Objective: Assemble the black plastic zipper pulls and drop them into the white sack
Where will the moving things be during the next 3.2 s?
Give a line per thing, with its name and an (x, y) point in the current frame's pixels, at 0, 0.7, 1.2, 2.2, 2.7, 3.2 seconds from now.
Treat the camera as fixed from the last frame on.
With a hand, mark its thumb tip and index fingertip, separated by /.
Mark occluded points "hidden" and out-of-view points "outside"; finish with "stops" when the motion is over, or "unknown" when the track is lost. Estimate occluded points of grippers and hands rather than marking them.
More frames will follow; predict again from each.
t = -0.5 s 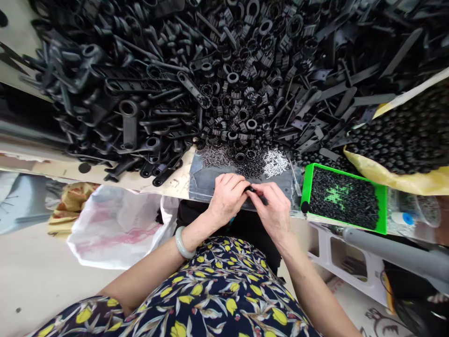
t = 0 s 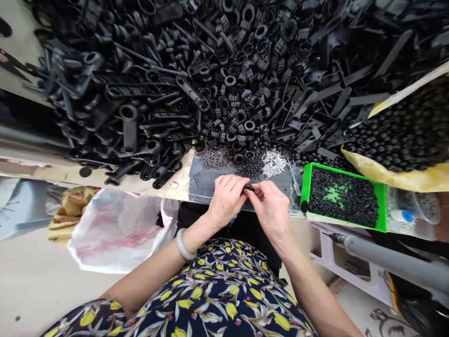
grey electric screwdriver: (396, 260) (396, 260) (396, 260) (429, 264) (341, 185) (333, 188)
left hand: (245, 193)/(250, 183) (257, 193)/(260, 189) (256, 192)/(259, 189) (258, 191)/(259, 191) stops
right hand: (249, 189)/(251, 192) (270, 179)/(269, 183) (259, 192)/(259, 196) (368, 237)/(385, 217) (284, 174)/(290, 169) (279, 175)/(289, 173)

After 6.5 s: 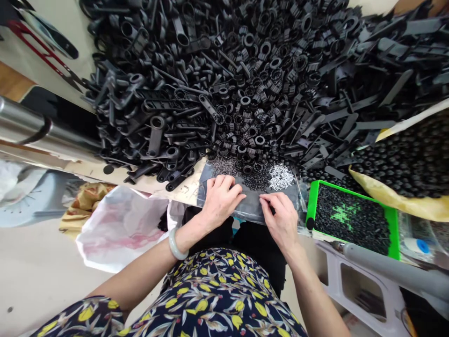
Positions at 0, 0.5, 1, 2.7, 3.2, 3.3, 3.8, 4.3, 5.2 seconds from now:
thin black plastic insert: hidden (262, 197) (263, 199) hidden (250, 211) (250, 212) (253, 207) (257, 201) (263, 201)
right hand: (263, 199)/(260, 198) (256, 190)/(256, 191) (257, 193)/(256, 192) (253, 209)/(252, 199) (245, 201)/(244, 192) (244, 202)/(244, 194) (259, 215)/(254, 211) (257, 206)/(253, 202) (263, 205)/(260, 202)

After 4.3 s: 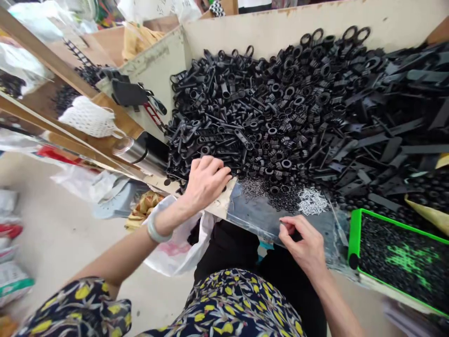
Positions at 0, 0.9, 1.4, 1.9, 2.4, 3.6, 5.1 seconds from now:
thin black plastic insert: (283, 222) (290, 224) (290, 237) (284, 239) (291, 237) (283, 236) hidden
left hand: (231, 179)/(230, 177) (268, 212)/(265, 213) (288, 241)/(283, 230) (287, 238)/(279, 229) (284, 226)/(283, 226) (280, 225)/(279, 230) (280, 235)/(280, 227)
right hand: (284, 228)/(280, 223) (291, 228)/(287, 224) (295, 239)/(292, 235) (288, 241)/(284, 235) (295, 239)/(291, 235) (287, 240)/(282, 235) (282, 241)/(277, 230)

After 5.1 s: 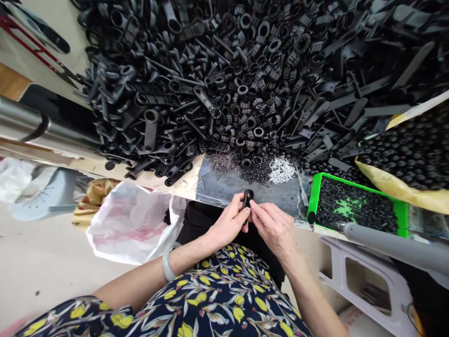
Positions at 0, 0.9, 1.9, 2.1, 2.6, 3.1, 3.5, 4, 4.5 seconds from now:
right hand: (254, 212)/(249, 203) (258, 211)/(251, 204) (257, 210)/(250, 203) (257, 211)/(248, 203) (256, 210)/(248, 205) (254, 207)/(251, 205) (254, 206)/(251, 205) (254, 203)/(255, 210) (256, 217)/(244, 206)

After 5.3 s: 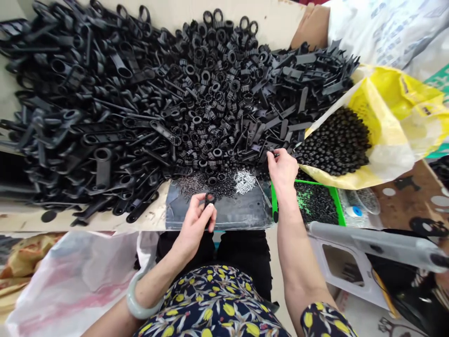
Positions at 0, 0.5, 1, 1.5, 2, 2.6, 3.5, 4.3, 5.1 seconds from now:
black plastic zipper pull with ring end: (208, 205) (220, 209) (211, 213) (214, 214) (222, 232) (218, 222) (206, 212) (214, 209) (214, 209)
flat black plastic cover strip: (271, 150) (228, 207) (214, 218) (216, 220) hidden hidden hidden hidden hidden
left hand: (214, 203)/(208, 200) (221, 205)/(223, 198) (214, 213)/(217, 202) (220, 212)/(224, 206) (224, 244)/(232, 236) (219, 233)/(223, 236) (192, 219)/(189, 196) (247, 168)/(243, 175) (239, 167)/(235, 174)
right hand: (271, 154)/(274, 153) (240, 221)/(234, 215) (223, 237)/(213, 231) (222, 237)/(214, 232) (215, 233)/(210, 225) (213, 231)/(209, 218) (219, 213)/(216, 209) (241, 209)/(235, 207) (245, 195)/(243, 197)

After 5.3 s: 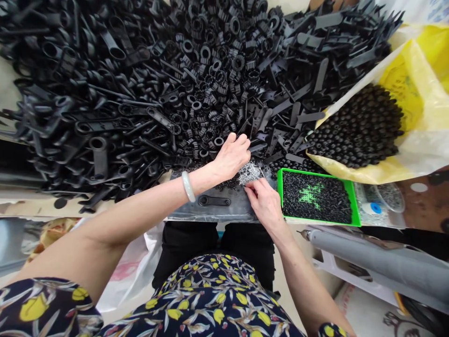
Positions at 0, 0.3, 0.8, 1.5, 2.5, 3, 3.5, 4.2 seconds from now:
grey electric screwdriver: (379, 260) (379, 260) (379, 260) (379, 260) (379, 260) (379, 260) (316, 235) (241, 204)
black plastic zipper pull with ring end: (215, 200) (215, 200) (228, 204) stops
left hand: (247, 157)/(242, 163) (246, 158)/(244, 164) (231, 206)/(233, 203) stops
right hand: (249, 188)/(247, 189) (249, 188)/(247, 190) (242, 200)/(240, 200) (234, 203)/(236, 202) (230, 209)/(228, 192) (342, 236)/(365, 208) unknown

